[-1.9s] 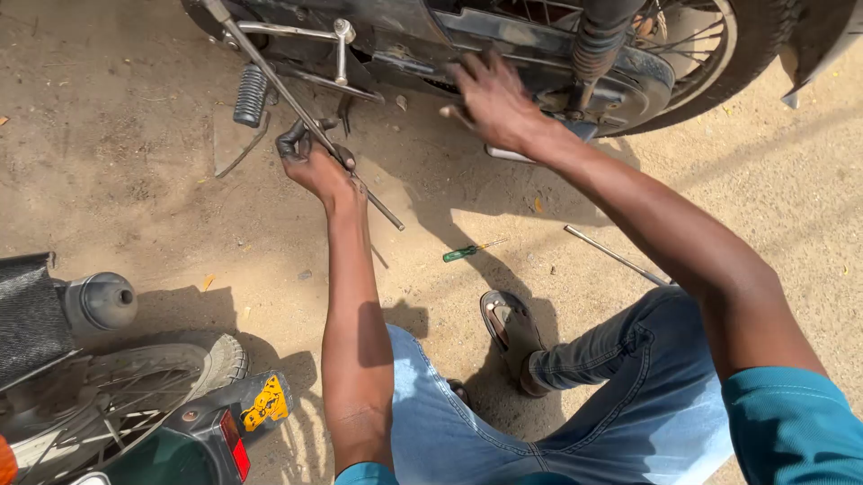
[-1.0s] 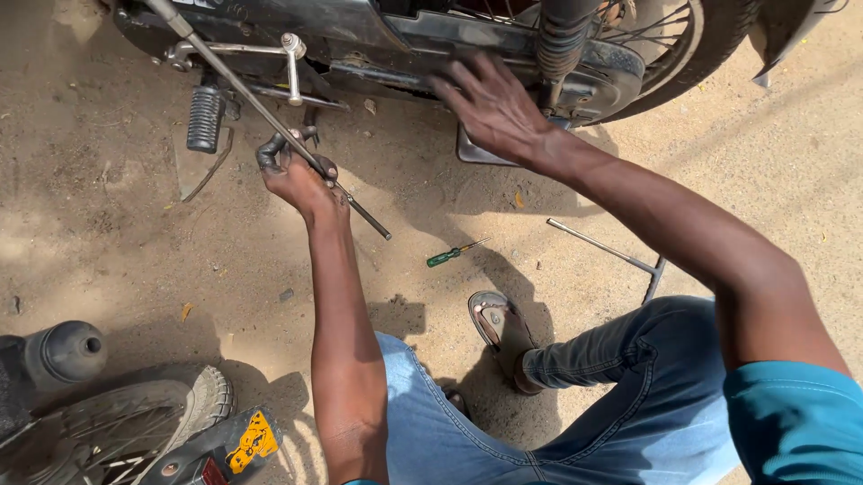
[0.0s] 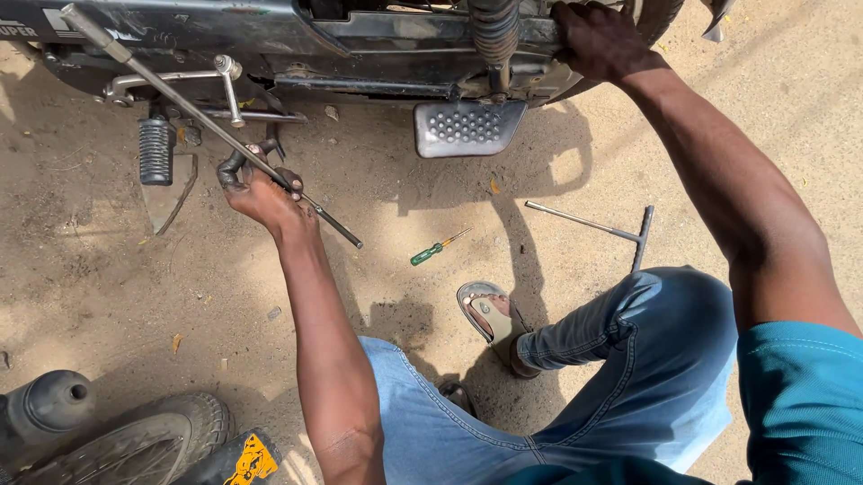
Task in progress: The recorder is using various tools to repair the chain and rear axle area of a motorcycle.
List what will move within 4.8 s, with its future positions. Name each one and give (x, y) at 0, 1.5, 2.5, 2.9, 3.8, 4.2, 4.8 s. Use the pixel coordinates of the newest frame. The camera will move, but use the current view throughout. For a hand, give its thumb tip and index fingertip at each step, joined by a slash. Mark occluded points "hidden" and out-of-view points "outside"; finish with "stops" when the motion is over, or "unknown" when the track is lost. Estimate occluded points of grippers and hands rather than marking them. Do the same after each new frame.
long T-handle socket wrench: (209, 124) (215, 114) (316, 99) (275, 137) (233, 165) (228, 165) (237, 162)
left hand: (254, 154)/(246, 152) (255, 144)/(252, 147) (305, 139)/(288, 129) (290, 152)/(260, 142) (220, 162)/(212, 158) (217, 163)/(209, 159) (225, 164)/(209, 156)
right hand: (555, 61)/(554, 11) (542, 56)/(549, 24) (330, 145)/(316, 118) (328, 214)/(335, 164) (358, 11)/(360, 2) unknown

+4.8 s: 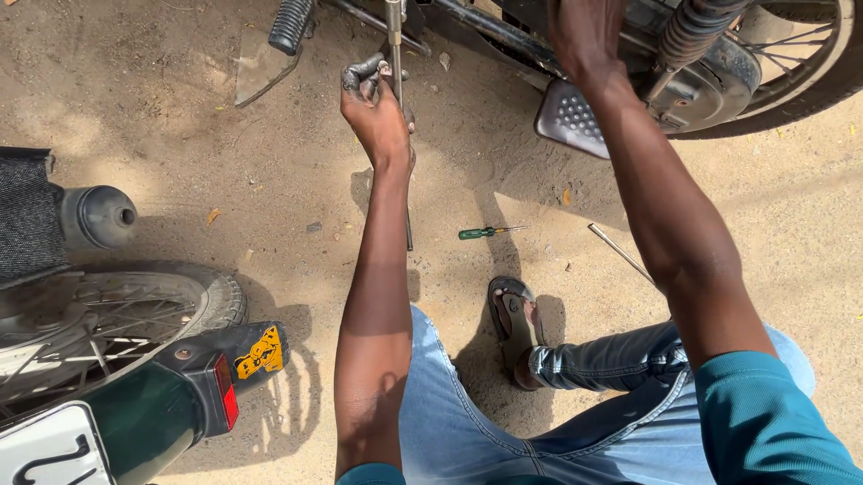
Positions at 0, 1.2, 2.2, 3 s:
long T-handle socket wrench: (398, 78) (506, 171) (490, 110) (512, 103)
left hand: (386, 75)/(378, 61) (464, 14)/outside (464, 70)/(462, 56) (482, 76)/(479, 64)

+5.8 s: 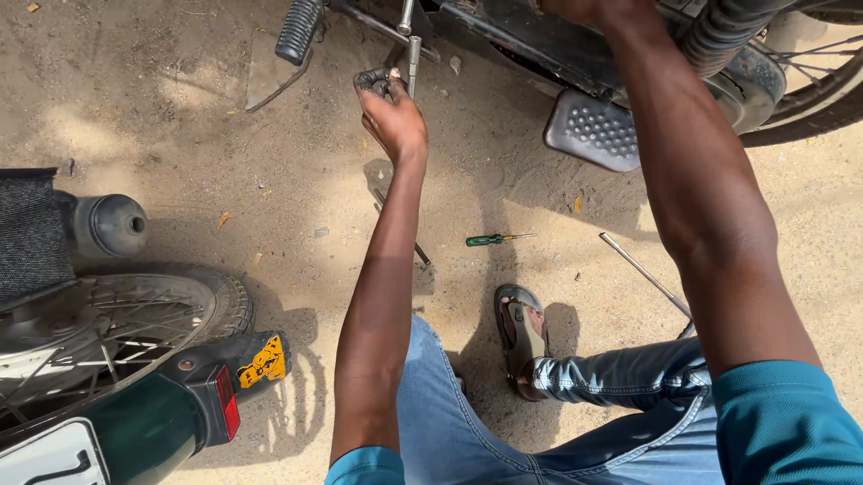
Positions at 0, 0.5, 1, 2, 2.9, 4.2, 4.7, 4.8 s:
long T-handle socket wrench: (409, 128) (412, 119) (416, 116) (475, 167) (466, 172) (565, 222) (496, 216) (490, 207)
left hand: (394, 82)/(387, 78) (400, 73)/(394, 67) (403, 74)/(400, 70) (445, 62)/(446, 54) (427, 72)/(423, 57) (418, 91)/(418, 76) (464, 101)/(468, 89) (470, 103)/(467, 93)

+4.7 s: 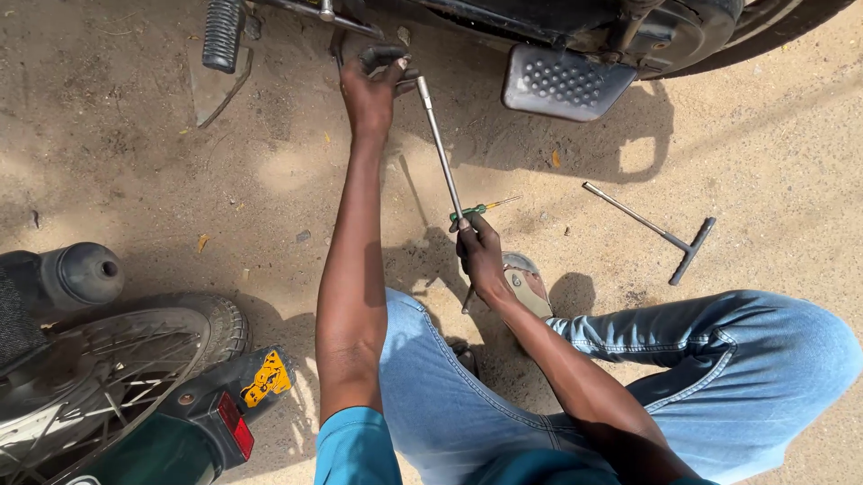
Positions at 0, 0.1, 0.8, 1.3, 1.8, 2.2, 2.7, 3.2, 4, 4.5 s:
long T-handle socket wrench: (448, 175) (441, 167) (455, 162) (454, 154) (451, 160) (447, 156) (435, 101) (427, 84) (414, 87) (415, 87)
left hand: (394, 61)/(395, 47) (401, 62)/(396, 52) (408, 68)/(410, 56) (410, 70)/(418, 54) (422, 69)/(421, 56) (416, 67)/(415, 58) (410, 20)/outside (405, 13)/outside outside (403, 9)/outside
right hand: (462, 219)/(453, 232) (461, 217)/(453, 230) (471, 205)/(465, 220) (473, 203)/(468, 218) (467, 202)/(462, 216) (465, 196)/(456, 204) (441, 152)/(438, 154) (431, 125)/(427, 128) (412, 126)/(414, 124) (421, 136)/(421, 130)

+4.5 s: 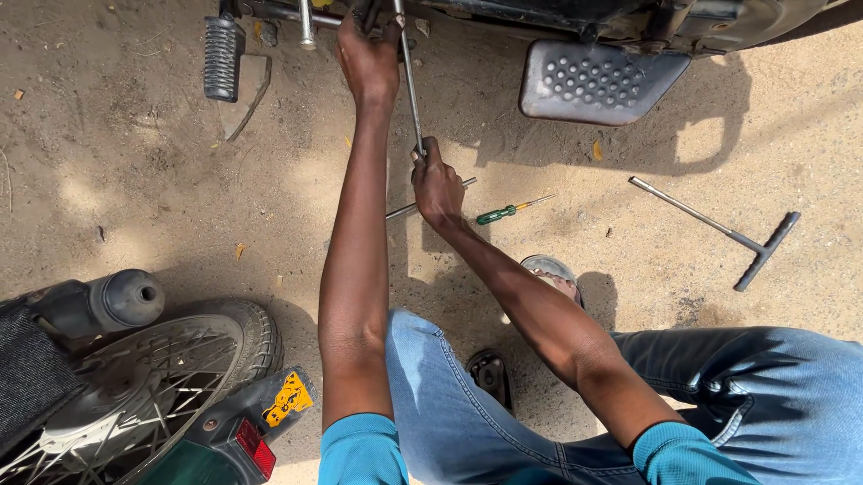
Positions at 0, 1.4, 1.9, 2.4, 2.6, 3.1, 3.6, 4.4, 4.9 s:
long T-handle socket wrench: (413, 105) (443, 135) (458, 147) (434, 153) (437, 169) (457, 177) (510, 172) (550, 146) (559, 146)
left hand: (390, 25)/(380, 5) (384, 78)/(382, 56) (329, 90)/(327, 74) (313, 97)/(310, 88) (331, 110)/(326, 101) (361, 121)/(364, 115) (390, 94)/(390, 77) (451, 124)/(451, 116) (451, 123)/(451, 114)
right hand: (420, 157)/(422, 150) (470, 179)/(470, 162) (495, 175)/(497, 163) (477, 186)/(473, 176) (473, 198)/(472, 191) (515, 190)/(511, 176) (558, 190)/(557, 182) (616, 165)/(623, 158) (627, 161)/(634, 152)

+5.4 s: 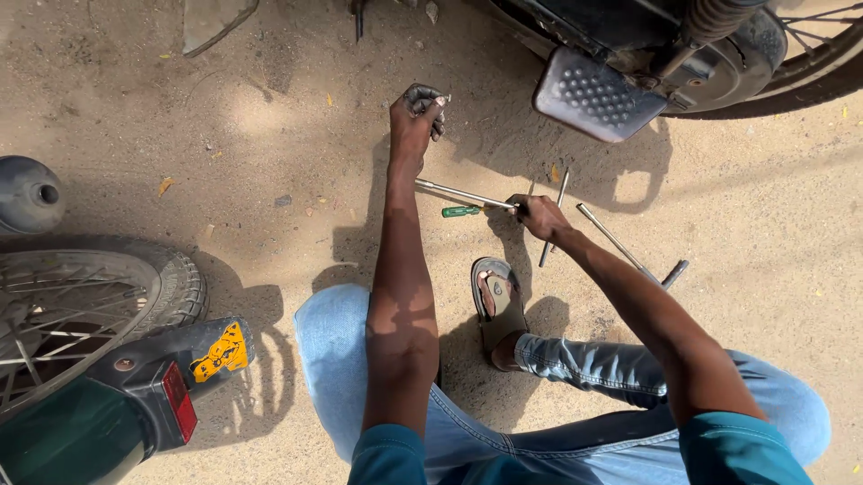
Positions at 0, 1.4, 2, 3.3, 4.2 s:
long T-handle socket wrench: (485, 201) (466, 187) stops
small metal bolt: (446, 98) hidden outside outside hidden
left hand: (444, 101)/(441, 97) outside outside outside outside
right hand: (519, 208)/(516, 210) outside outside outside outside

